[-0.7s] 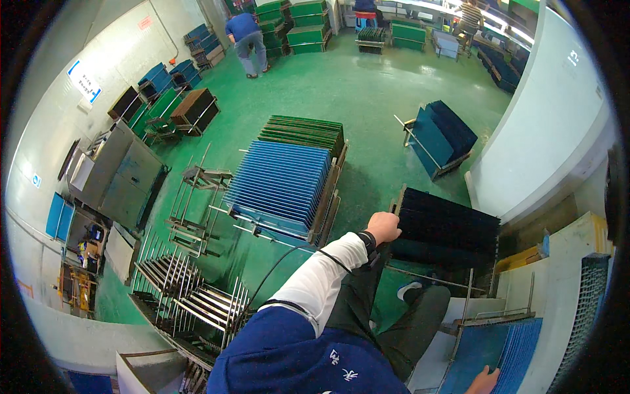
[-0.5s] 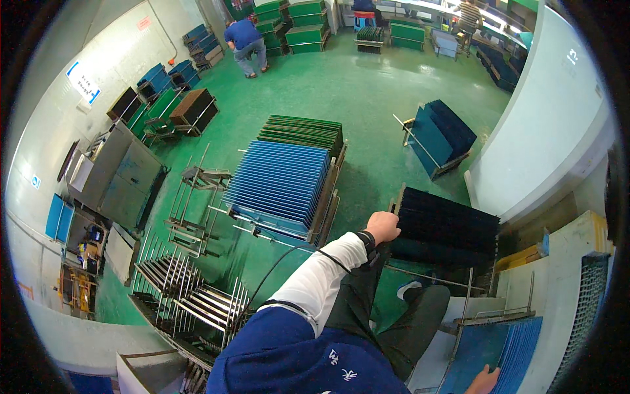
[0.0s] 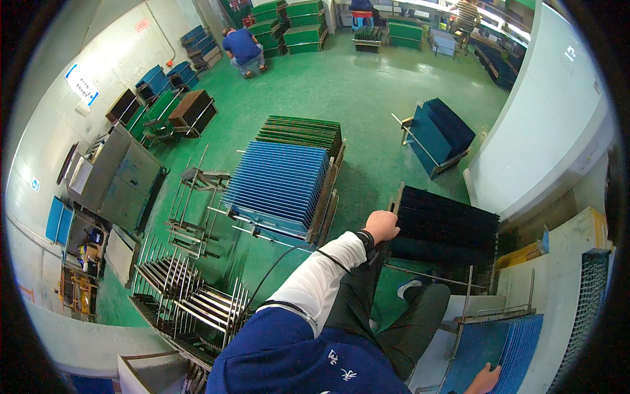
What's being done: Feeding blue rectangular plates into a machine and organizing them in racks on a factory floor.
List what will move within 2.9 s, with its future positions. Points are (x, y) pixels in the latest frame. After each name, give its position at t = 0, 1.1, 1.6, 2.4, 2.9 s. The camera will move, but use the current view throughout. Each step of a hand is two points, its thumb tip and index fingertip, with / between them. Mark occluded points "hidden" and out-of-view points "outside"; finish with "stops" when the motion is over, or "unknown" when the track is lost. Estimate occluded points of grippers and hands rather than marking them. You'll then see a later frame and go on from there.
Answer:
blue rectangular plate: (474, 357) (491, 363) (550, 363) hidden hidden
left hand: (397, 230)/(391, 226) (396, 228)/(390, 225) (390, 225)/(381, 222) stops
right hand: (488, 363)/(494, 369) (516, 370)/(529, 369) unknown

